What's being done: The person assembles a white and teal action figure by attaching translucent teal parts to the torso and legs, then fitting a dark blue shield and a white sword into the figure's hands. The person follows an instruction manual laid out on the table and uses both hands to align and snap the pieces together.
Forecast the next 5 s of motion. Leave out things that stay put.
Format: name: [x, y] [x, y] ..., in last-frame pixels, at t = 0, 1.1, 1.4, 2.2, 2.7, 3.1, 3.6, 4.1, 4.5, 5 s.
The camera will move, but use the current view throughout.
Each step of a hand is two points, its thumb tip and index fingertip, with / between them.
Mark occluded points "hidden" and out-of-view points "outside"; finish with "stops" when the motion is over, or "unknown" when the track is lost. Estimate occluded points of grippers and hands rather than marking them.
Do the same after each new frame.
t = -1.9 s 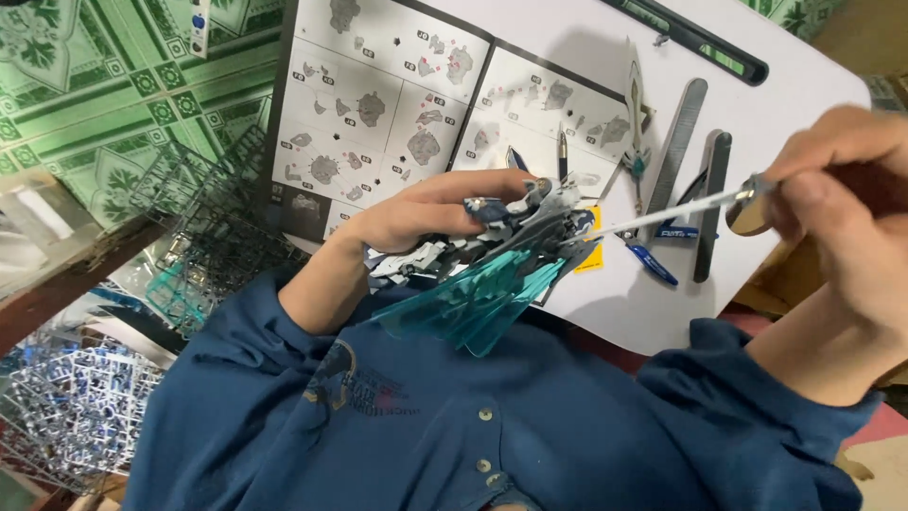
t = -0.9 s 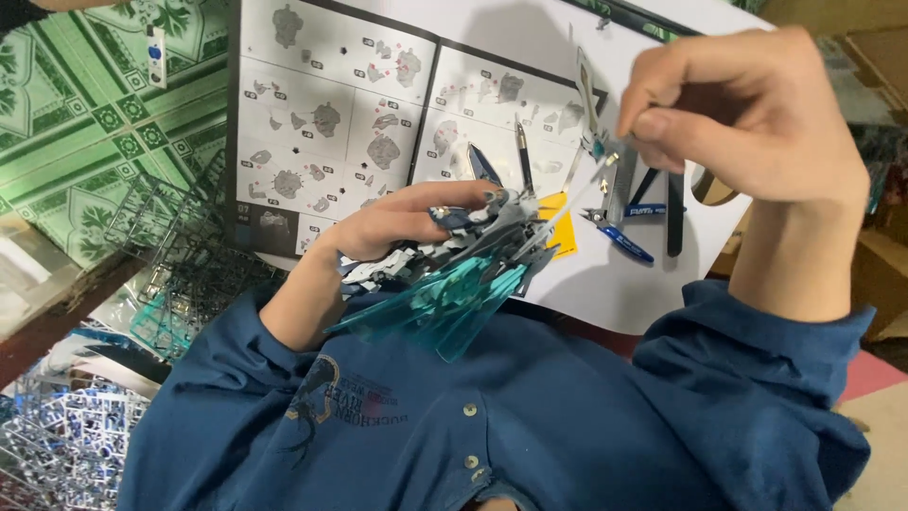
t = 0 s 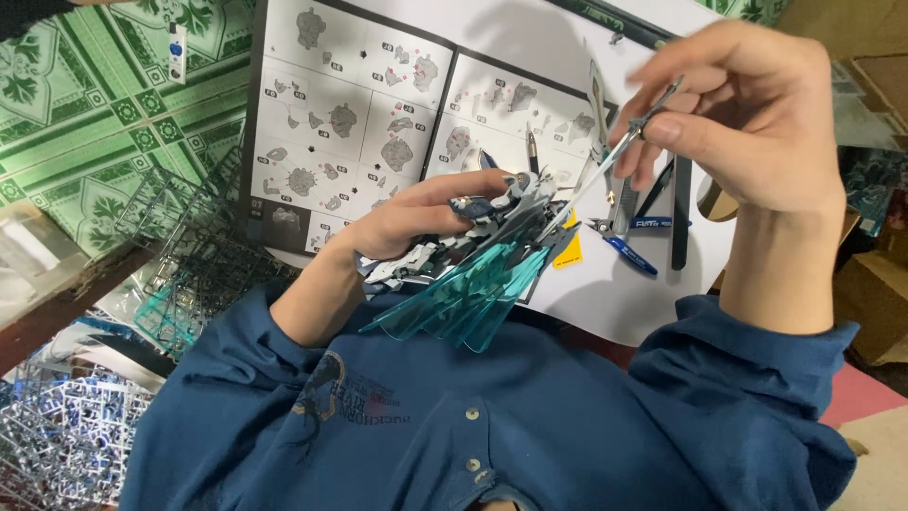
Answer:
white and teal action figure: [471, 248] [469, 248] [432, 231] [431, 218] [419, 218] [420, 186] [445, 216] [467, 236] stops
thin white sword with grey hilt: [607, 160] [618, 161] [590, 177] [571, 198] [579, 193] [579, 193] [575, 203] [633, 204] [588, 148] [584, 162]
left hand: [454, 225]/[502, 190] [441, 236]/[507, 188] [397, 220]/[445, 174] [409, 197]/[427, 162] [411, 196]/[433, 159] [406, 161]/[444, 129] [416, 195]/[442, 157] [440, 213]/[477, 175] [443, 221]/[489, 181] [441, 225]/[495, 180]
right hand: [653, 127]/[644, 76] [653, 150]/[652, 129] [614, 173]/[610, 155] [598, 180]/[621, 139] [629, 168]/[630, 144] [639, 184]/[637, 167] [611, 209]/[614, 195] [604, 222]/[604, 205] [554, 200]/[555, 184] [549, 209]/[547, 196]

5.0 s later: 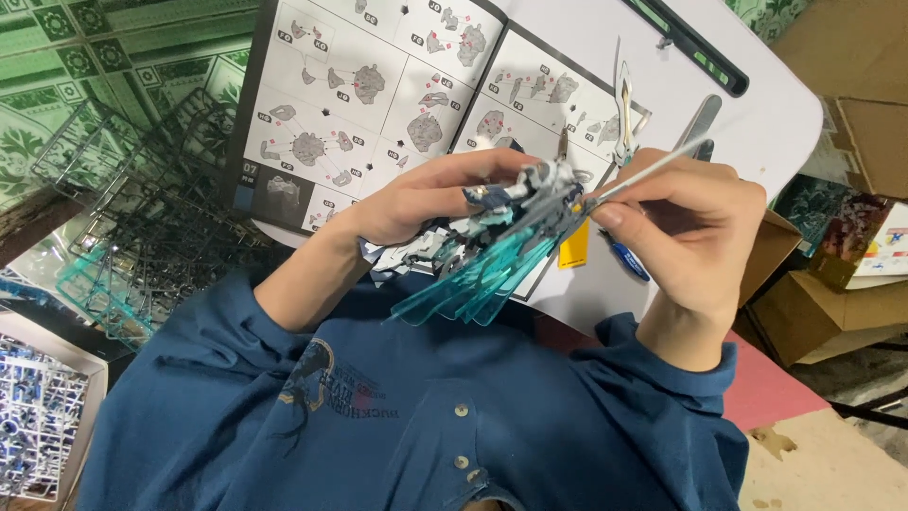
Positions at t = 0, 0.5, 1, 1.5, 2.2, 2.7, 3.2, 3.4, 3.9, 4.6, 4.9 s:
white and teal action figure: [490, 234] [490, 234] [484, 237] [493, 226] [554, 148] [457, 121] [460, 112] [467, 129] [475, 130] [484, 122] [484, 122]
thin white sword with grey hilt: [645, 172] [636, 161] [644, 169] [754, 125] [657, 137] [608, 143] stops
small grey figure hand piece: [663, 43] [663, 43] [663, 43] [663, 43] [663, 43] [663, 43] [663, 43] [663, 43] [619, 107] [557, 201] [541, 212]
left hand: [471, 212]/[535, 169] [472, 209]/[536, 166] [472, 210]/[538, 170] [476, 208]/[536, 157] [560, 180]/[597, 84] [456, 101]/[469, 44] [455, 99]/[463, 34] [457, 109]/[473, 54] [455, 108]/[473, 53] [537, 195]/[572, 164] [540, 204]/[578, 172]
right hand: [598, 216]/[601, 203] [597, 205]/[599, 197] [591, 215]/[599, 202] [681, 172]/[686, 171] [604, 174]/[618, 115] [665, 144]/[688, 99] [676, 117]/[690, 89] [668, 65]/[694, 24] [664, 53]/[677, 31] [572, 202]/[590, 179] [552, 219]/[567, 196]

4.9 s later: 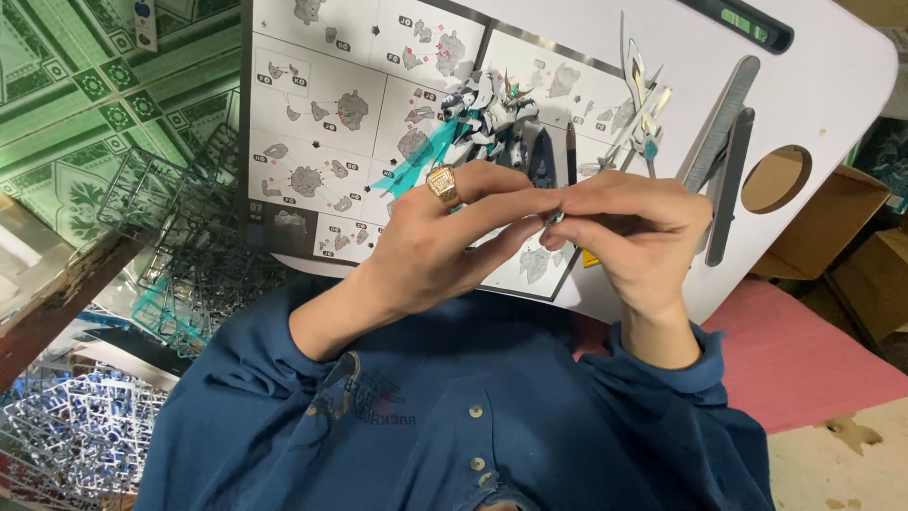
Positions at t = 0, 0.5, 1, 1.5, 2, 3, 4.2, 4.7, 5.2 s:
small grey figure hand piece: [553, 217] [544, 203] [528, 213] [526, 227] [515, 243] [528, 253] [482, 254] [499, 246] [517, 240]
left hand: [532, 224]/[558, 194] [528, 228]/[532, 203] [517, 233]/[528, 206] [520, 232]/[536, 221] [511, 233]/[529, 238] [511, 247]/[532, 251] [491, 256]/[502, 250] [506, 240]/[507, 230] [512, 232]/[523, 231]
right hand: [554, 232]/[566, 209] [538, 214]/[562, 201] [537, 224]/[551, 211] [534, 223]/[542, 220] [520, 253]/[527, 243] [527, 260]/[532, 252] [475, 263]/[477, 247] [502, 247]/[507, 241] [521, 243]/[529, 232]

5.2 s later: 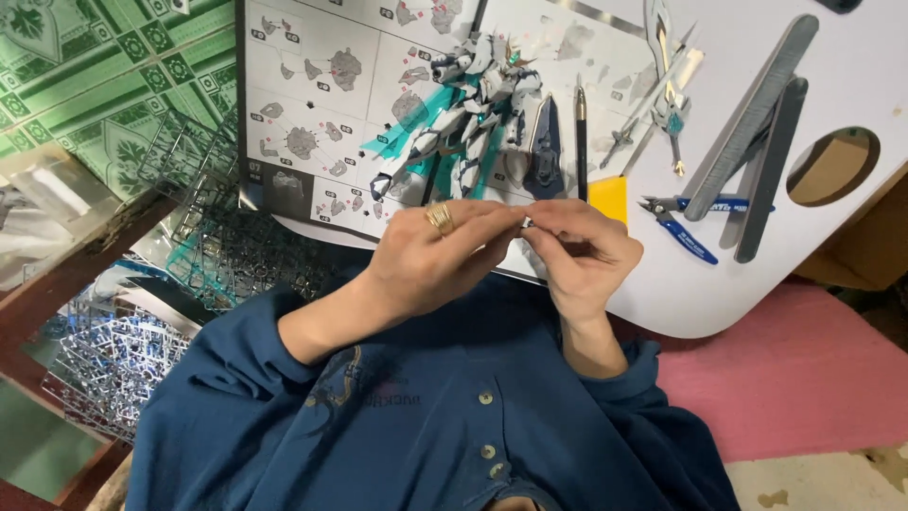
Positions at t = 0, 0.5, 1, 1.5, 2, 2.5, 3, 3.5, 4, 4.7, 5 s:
thin white sword with grey hilt: [645, 102] [645, 102] [645, 102] [645, 102] [645, 102] [645, 102] [645, 102] [649, 106] [685, 111] [660, 105] [644, 105]
small grey figure hand piece: [525, 224] [530, 260] [539, 257] [531, 240] [541, 239] [584, 219] [705, 175] [701, 188] [716, 205] [689, 164] [682, 167]
left hand: [507, 215]/[518, 215] [520, 263]/[519, 259] [521, 255]/[518, 257] [528, 227]/[522, 234] [529, 241]/[524, 238] [536, 215]/[565, 220] [630, 156]/[660, 125] [634, 140]/[643, 131] [671, 178]/[704, 163] [643, 97]/[659, 79] [642, 102]/[634, 86]
right hand: [528, 228]/[537, 216] [538, 253]/[542, 264] [542, 256]/[543, 257] [527, 242]/[531, 237] [540, 236]/[544, 232] [597, 218]/[594, 214] [710, 183]/[716, 179] [710, 195]/[713, 186] [731, 213]/[725, 204] [692, 174]/[698, 169] [687, 168]/[689, 165]

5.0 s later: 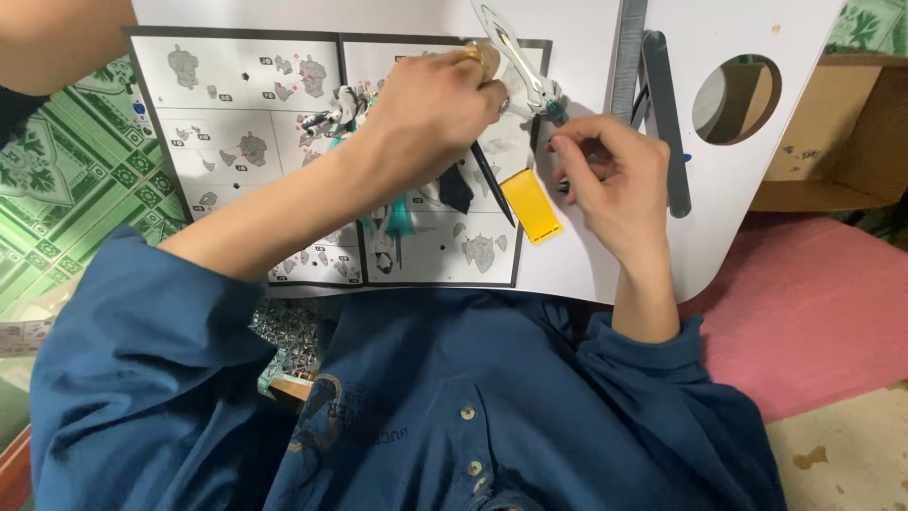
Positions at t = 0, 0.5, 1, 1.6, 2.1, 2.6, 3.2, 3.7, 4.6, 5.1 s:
thin white sword with grey hilt: [502, 102] [511, 162] hidden hidden [429, 234] [436, 249] [423, 261] [370, 260] [451, 251] [478, 124]
small grey figure hand piece: [552, 145] [525, 167] [516, 210] [491, 216] [481, 225] [474, 224] [475, 224] [430, 231] [503, 232] [611, 150]
left hand: [493, 102]/[483, 90] [492, 136]/[482, 123] [448, 192]/[458, 193] [446, 194]/[434, 191] [403, 232]/[384, 250] [418, 261]/[410, 265] [399, 266]/[398, 274] [341, 273]/[340, 287] [426, 242]/[424, 266] [464, 110]/[452, 69]
right hand: [556, 145]/[557, 142] [542, 176]/[542, 169] [518, 214]/[526, 210] [499, 221]/[498, 217] [488, 223]/[487, 212] [480, 227]/[474, 203] [478, 223]/[474, 214] [435, 244]/[431, 220] [509, 221]/[512, 206] [610, 164]/[615, 143]

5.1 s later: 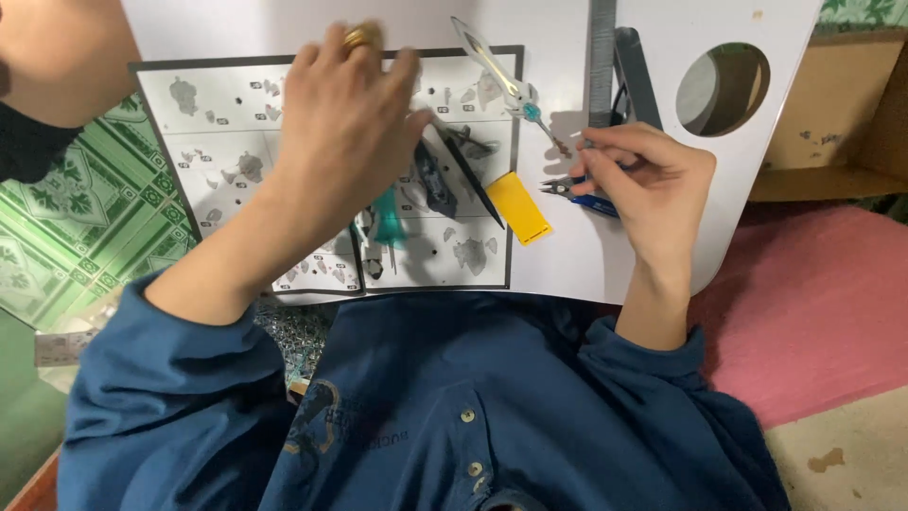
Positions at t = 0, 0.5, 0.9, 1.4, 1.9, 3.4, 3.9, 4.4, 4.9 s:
thin white sword with grey hilt: [443, 125] hidden hidden hidden hidden [399, 84] stops
ornate white and gold sword with teal gem: [504, 82] [559, 61] [647, 117] [419, 179] [376, 196] [405, 179] [397, 205] [399, 220] [402, 229]
small grey figure hand piece: [583, 143] [611, 137] [680, 102] [488, 161] [469, 126] [426, 165] [403, 156] [418, 163] [415, 177]
left hand: [429, 112]/[410, 73] [558, 104]/[547, 88] [655, 178]/[634, 139] [423, 231]/[423, 212] [263, 189]/[290, 164] [387, 125]/[362, 114] [385, 170]/[372, 146] [404, 184]/[392, 171] [407, 204]/[393, 184]
right hand: [583, 158]/[586, 136] [611, 155]/[618, 133] [687, 126]/[701, 106] [499, 184]/[493, 151] [487, 139]/[490, 117] [430, 203]/[430, 171] [433, 194]/[439, 153] [435, 206]/[432, 163] [430, 219]/[425, 179]

